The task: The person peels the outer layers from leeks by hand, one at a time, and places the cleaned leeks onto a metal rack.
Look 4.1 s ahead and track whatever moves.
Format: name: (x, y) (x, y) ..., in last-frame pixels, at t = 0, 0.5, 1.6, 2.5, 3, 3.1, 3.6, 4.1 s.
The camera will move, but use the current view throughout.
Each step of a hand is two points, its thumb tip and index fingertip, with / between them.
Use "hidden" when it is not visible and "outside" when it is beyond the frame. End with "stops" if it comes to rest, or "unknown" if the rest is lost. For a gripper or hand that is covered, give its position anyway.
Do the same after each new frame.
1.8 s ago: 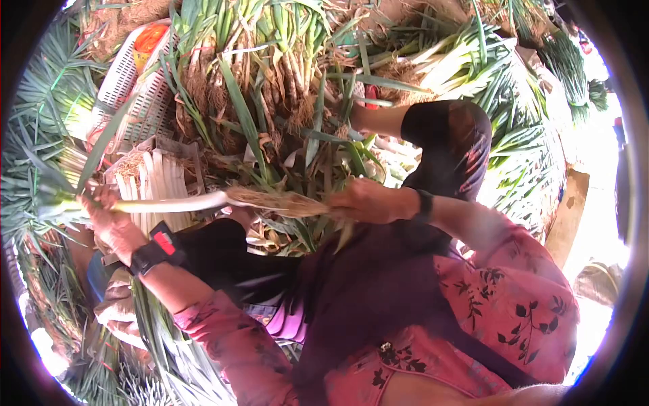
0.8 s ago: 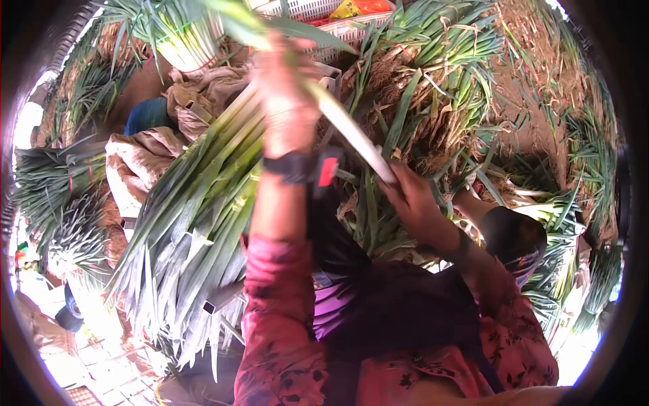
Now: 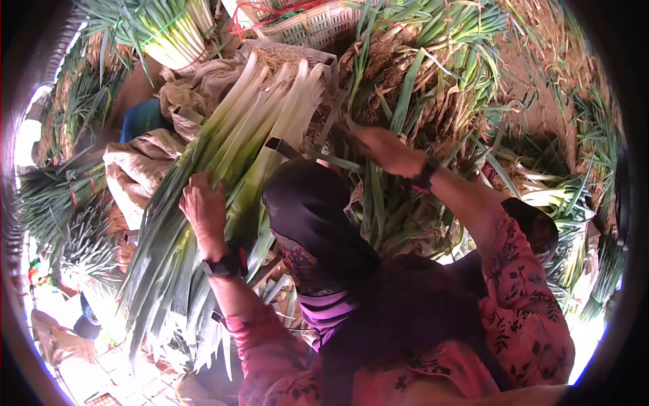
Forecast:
leek with long white stem: (211, 154) (220, 128) hidden hidden hidden hidden hidden hidden
large leek with broad leaves: hidden hidden (470, 91) (453, 105) (456, 110) (424, 108) (384, 80) (378, 84)
left hand: (213, 181)/(202, 164) (203, 169)/(202, 155) (449, 127)/(455, 113) (442, 119)/(443, 114) (437, 97)/(432, 95) (431, 82)/(425, 80) (371, 54)/(375, 46) (349, 35)/(352, 24)
right hand: (361, 145)/(349, 132) (430, 182)/(426, 174) (450, 117)/(460, 116) (418, 154)/(413, 156) (425, 156)/(423, 166) (403, 173)/(405, 173) (404, 122)/(397, 120) (434, 171)/(434, 154)

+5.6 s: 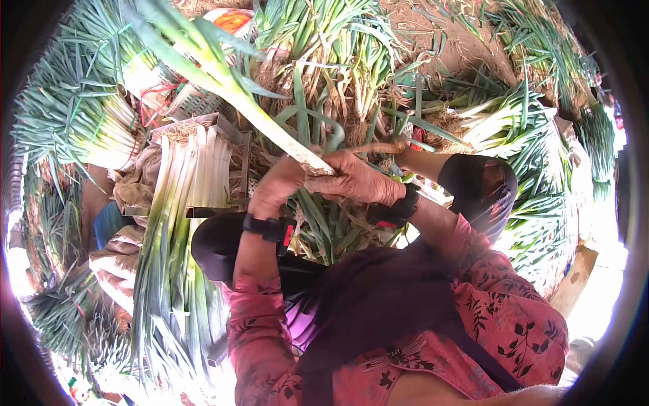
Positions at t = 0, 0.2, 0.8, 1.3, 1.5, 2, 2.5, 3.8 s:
large leek with broad leaves: (238, 99) (227, 107) (224, 94) (214, 102) (213, 107) (183, 135) (207, 128) (202, 141)
left hand: (319, 154)/(320, 151) (303, 148)/(297, 141) (265, 142)/(253, 144) (192, 93)/(226, 89) (181, 88)/(218, 92) (148, 113)/(173, 104) (187, 105)/(187, 96) (153, 104)/(159, 99)
right hand: (308, 186)/(307, 181) (305, 190)/(307, 183) (299, 170)/(298, 154) (285, 186)/(286, 177) (274, 181)/(263, 184) (369, 222)/(366, 215) (284, 171)/(273, 152) (376, 190)/(376, 187)

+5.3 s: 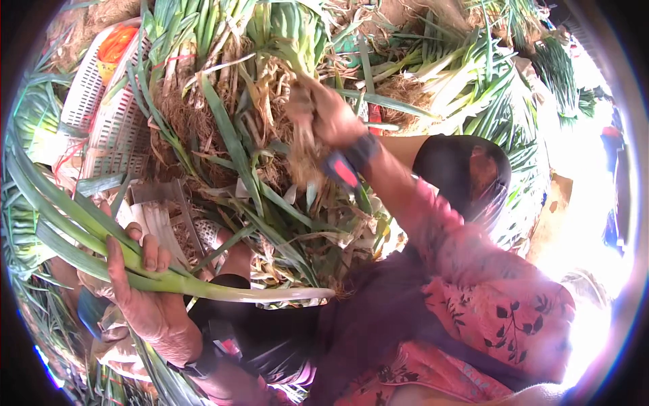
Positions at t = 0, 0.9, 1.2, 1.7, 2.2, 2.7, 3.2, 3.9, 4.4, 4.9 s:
large leek with broad leaves: (174, 282) (184, 328) (171, 338) (128, 314) (154, 306) (172, 285) (179, 316) (112, 314) (133, 308) (94, 318)
leek with curved stem: (301, 73) (303, 235) (219, 287) (144, 281) (175, 267) (174, 266) (183, 296) (114, 290) (147, 289) (87, 299)
thin unpeeled leek: hidden hidden (310, 188) (310, 188) (310, 188) (310, 188) (310, 188) (310, 188) (330, 163) (350, 119)
left hand: (112, 243)/(107, 208) (167, 307)/(148, 272) (139, 319)/(132, 301) (81, 301)/(74, 291) (118, 275)/(99, 263) (144, 253)/(133, 229) (141, 301)/(109, 255) (74, 311)/(67, 295) (85, 302)/(79, 287) (52, 347)/(51, 331)
right hand: (300, 85)/(297, 97) (298, 266)/(296, 273) (256, 316)/(233, 295) (350, 224)/(341, 219) (224, 283)/(210, 259) (229, 276)/(224, 253) (237, 235)/(223, 226) (356, 183)/(352, 175) (297, 256)/(297, 244) (345, 207)/(341, 197)

